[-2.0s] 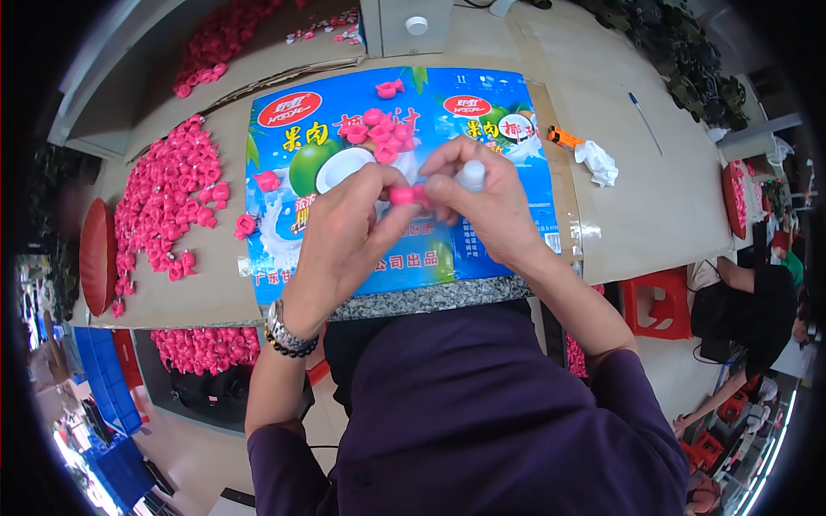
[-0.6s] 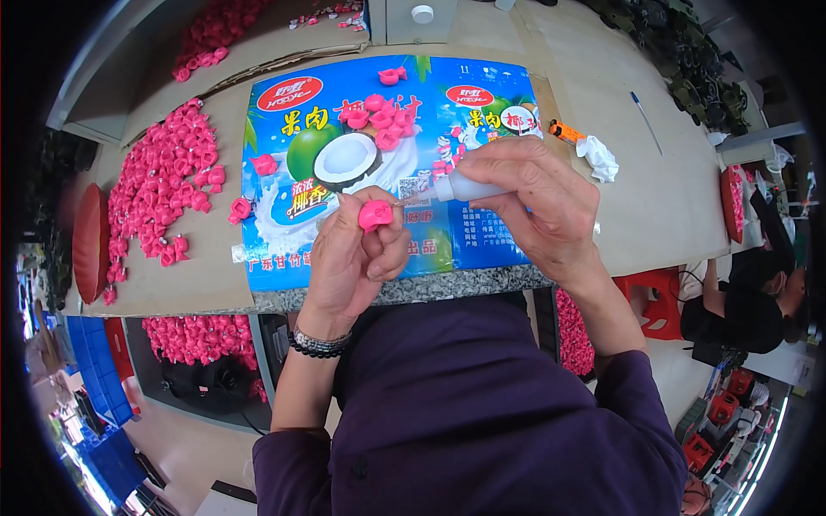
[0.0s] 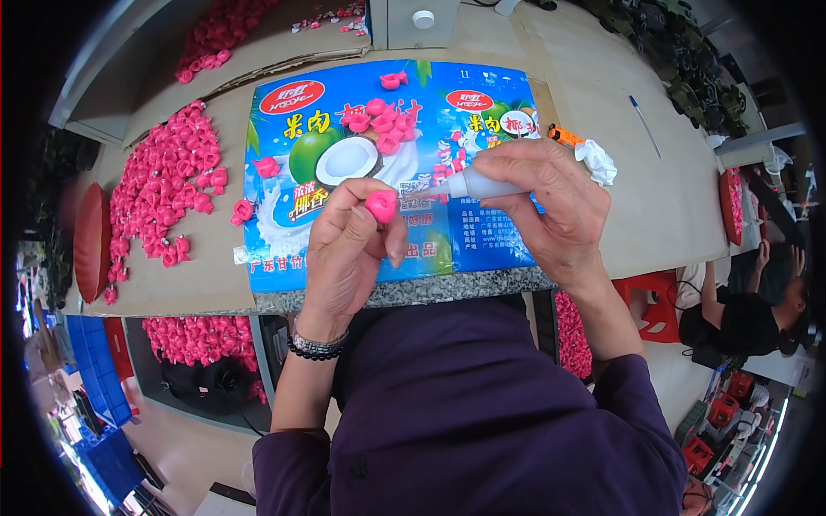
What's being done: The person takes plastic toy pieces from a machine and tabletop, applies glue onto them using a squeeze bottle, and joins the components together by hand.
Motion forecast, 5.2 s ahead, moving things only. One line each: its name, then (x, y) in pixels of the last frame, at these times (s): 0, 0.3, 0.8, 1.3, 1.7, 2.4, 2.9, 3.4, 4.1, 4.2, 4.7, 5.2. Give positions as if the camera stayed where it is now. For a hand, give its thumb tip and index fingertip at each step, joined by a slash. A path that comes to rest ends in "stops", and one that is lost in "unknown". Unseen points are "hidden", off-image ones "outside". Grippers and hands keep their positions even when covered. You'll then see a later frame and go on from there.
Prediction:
white squeeze glue bottle: (483, 184) (478, 187) (476, 192) (539, 149) (554, 140) (522, 152) (498, 190) (481, 196) (479, 192) (481, 194) (477, 195) (499, 177)
pink plastic toy body: (381, 205) (385, 206) (382, 208) (384, 207) (385, 213) (407, 219) (413, 217) (411, 220) (425, 229) (426, 229) (418, 229) hidden
tiny pink and white toy part: hidden hidden hidden hidden hidden hidden (439, 198) (429, 211) (440, 221) (442, 221) (432, 221) hidden
left hand: (361, 200)/(392, 197) (388, 217)/(385, 197) (393, 224)/(376, 200) (392, 226)/(376, 200) (377, 222)/(382, 204) (401, 225)/(402, 206) (417, 229)/(404, 203) (424, 230)/(410, 205) (434, 241)/(427, 215) (433, 241)/(427, 215) (430, 239)/(419, 218) (241, 146)/(233, 127)
right hand: (490, 193)/(487, 166) (487, 192)/(482, 169) (485, 198)/(481, 175) (529, 163)/(537, 121) (533, 142)/(539, 133) (508, 158)/(511, 146) (443, 201)/(452, 192) (431, 213)/(439, 201) (439, 226)/(448, 198) (439, 224)/(448, 193) (431, 221)/(438, 186) (457, 182)/(460, 163)

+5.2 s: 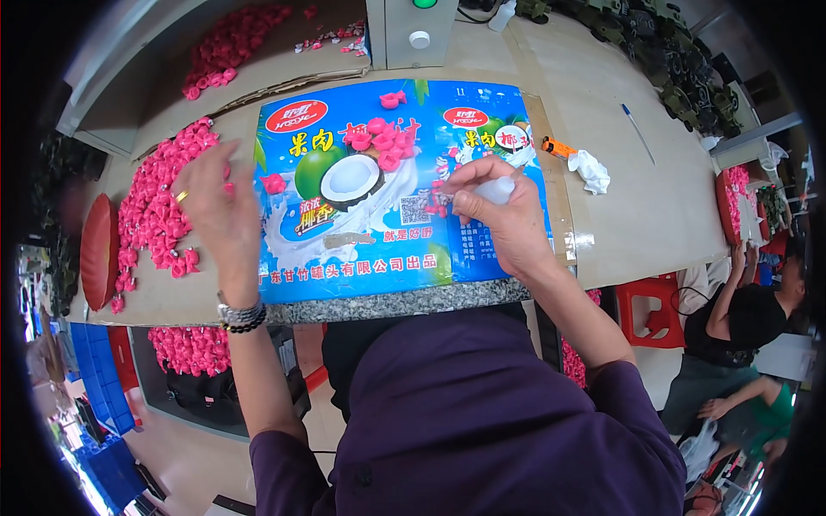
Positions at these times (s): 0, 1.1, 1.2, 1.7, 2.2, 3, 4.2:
white squeeze glue bottle: (493, 191) (487, 181) (480, 191) (467, 204) (464, 205) (477, 198) (528, 146)
pink plastic toy body: hidden (380, 209) (375, 220) (385, 234) (385, 231) (390, 218) (382, 229)
left hand: (246, 165)/(238, 147) (351, 192)/(390, 203) (347, 197)/(382, 218) (362, 201)/(384, 242) (363, 201)/(389, 236) (384, 225)/(387, 211) (377, 238)/(373, 228)
right hand: (453, 197)/(455, 179) (481, 194)/(485, 165) (482, 197)/(480, 176) (477, 205)/(469, 193) (479, 205)/(470, 191) (483, 202)/(478, 185) (500, 154)/(510, 125)

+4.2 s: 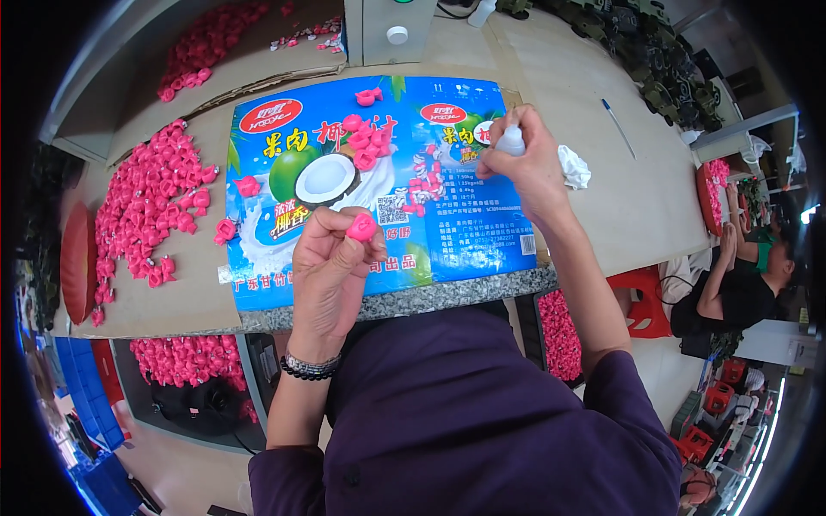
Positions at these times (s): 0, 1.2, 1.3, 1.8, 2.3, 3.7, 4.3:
white squeeze glue bottle: (510, 142) (454, 205) (454, 201) (444, 194) (442, 196) (476, 187) (458, 180)
pink plastic toy body: (361, 228) (384, 227) (386, 227) (396, 230) (396, 228) (210, 150) (210, 150)
pink plastic toy body: hidden hidden hidden hidden hidden (378, 139) (363, 204)
left hand: (357, 238)/(352, 228) (386, 233)/(381, 214) (386, 232)/(384, 213) (394, 235)/(397, 220) (396, 231)/(394, 216) (374, 155)/(372, 141) (336, 194)/(367, 201)
right hand: (481, 150)/(492, 121) (404, 223)/(410, 209) (404, 226)/(410, 210) (404, 232)/(416, 205) (400, 230)/(411, 195) (441, 199)/(450, 177) (448, 201)/(447, 151)

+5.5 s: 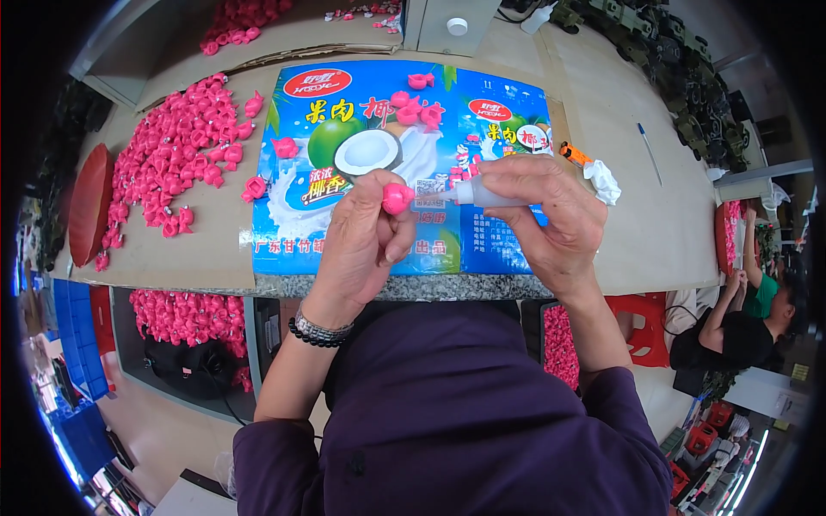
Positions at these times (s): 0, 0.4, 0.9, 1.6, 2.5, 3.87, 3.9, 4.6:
white squeeze glue bottle: (489, 192) (497, 187) (498, 191) (545, 140) (504, 141) (489, 176) (488, 177) (477, 188)
pink plastic toy body: (396, 199) (400, 195) (400, 193) (390, 193) (403, 197) (432, 211) (432, 211) (415, 202)
tiny pink and white toy part: hidden hidden hidden hidden hidden (448, 206) (448, 206) (430, 194)
left hand: (361, 170)/(400, 199) (369, 190)/(396, 190) (391, 193)/(392, 183) (367, 191)/(383, 187) (390, 205)/(398, 189) (432, 212)/(430, 202) (433, 214)/(430, 204) (419, 208)/(416, 195)
right hand: (494, 201)/(491, 184) (501, 196)/(501, 178) (500, 203)/(501, 180) (524, 150)/(537, 122) (493, 141)/(491, 130) (450, 197)/(449, 182) (448, 199)/(447, 184) (432, 197)/(428, 177)

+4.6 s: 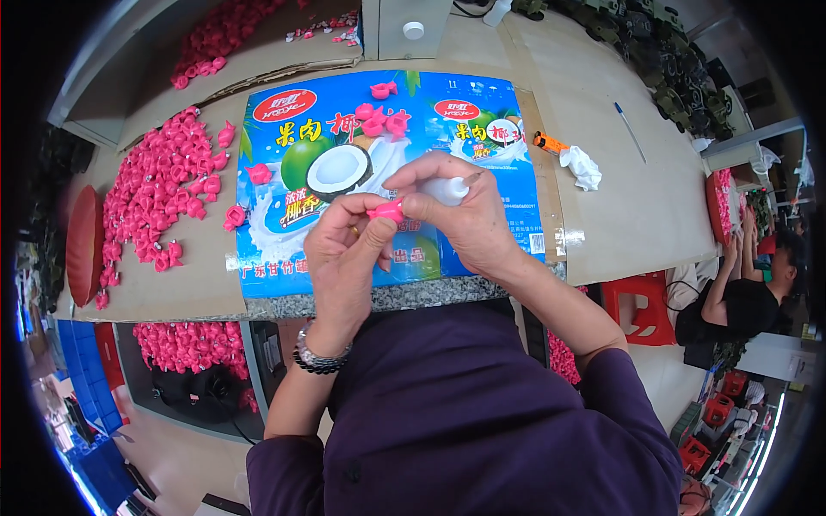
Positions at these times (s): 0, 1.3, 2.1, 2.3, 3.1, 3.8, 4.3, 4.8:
white squeeze glue bottle: (445, 191) (499, 164) (481, 173) (471, 183) (462, 192) (465, 193) (463, 192) (509, 136)
pink plastic toy body: (373, 126) (380, 142) (374, 202) (370, 211) (375, 218) (373, 213) (372, 211) (360, 215)
left hand: (390, 218)/(386, 205) (389, 152)/(376, 144) (355, 195)/(381, 196) (339, 193)/(382, 200) (345, 197)/(387, 211) (376, 226)/(368, 207) (380, 229)/(364, 206) (356, 225)/(353, 211)
right hand: (401, 206)/(396, 186) (457, 171)/(463, 148) (472, 188)/(479, 157) (468, 193)/(473, 167) (465, 201)/(468, 180) (467, 204)/(468, 179) (466, 203)/(466, 180) (479, 149)/(485, 125)

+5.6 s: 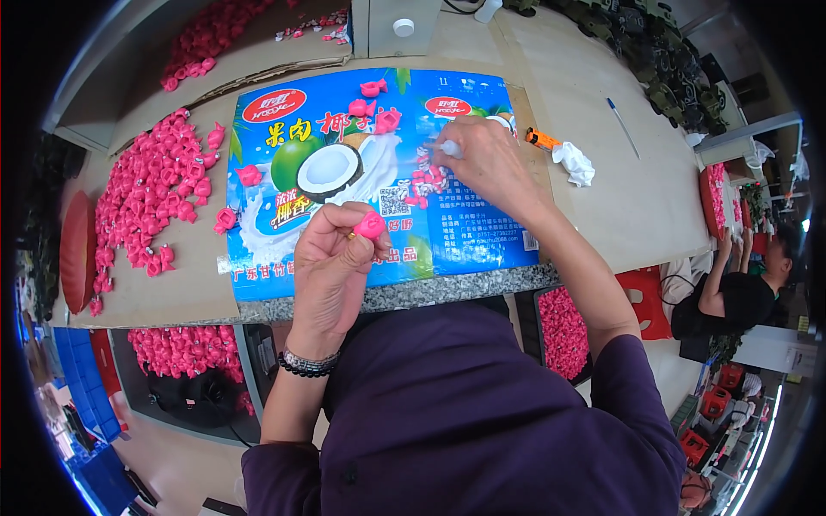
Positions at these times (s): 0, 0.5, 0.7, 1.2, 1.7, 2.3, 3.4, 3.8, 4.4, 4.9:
white squeeze glue bottle: (448, 148) (455, 151) (453, 189) (447, 205) (449, 193) (455, 201) (455, 159) (459, 163) (451, 140) (482, 120)
pink plastic toy body: (370, 227) (375, 217) (380, 212) (389, 215) (398, 221) (394, 220) (246, 108) stops
pink plastic toy body: (387, 120) (387, 120) (387, 120) (387, 120) (387, 120) (387, 120) (393, 115) (386, 118) (408, 169) (385, 156)
tiny pink and white toy part: hidden hidden (401, 188) (399, 212) (408, 214) (404, 215) hidden hidden hidden hidden
left hand: (369, 236)/(364, 224) (369, 224)/(373, 209) (375, 221)/(379, 204) (391, 222)/(389, 205) (397, 225)/(397, 208) (396, 226)/(390, 208) (373, 144)/(378, 120) (371, 130)/(366, 126) (367, 173)/(379, 160) (345, 152)/(385, 163)
right hand: (441, 157)/(447, 146) (447, 154)/(452, 147) (421, 187)/(427, 176) (404, 212)/(410, 202) (404, 222)/(420, 201) (401, 224)/(420, 214) (431, 168)/(436, 155) (442, 183)/(452, 141) (442, 163)/(449, 122) (471, 126)/(474, 104)

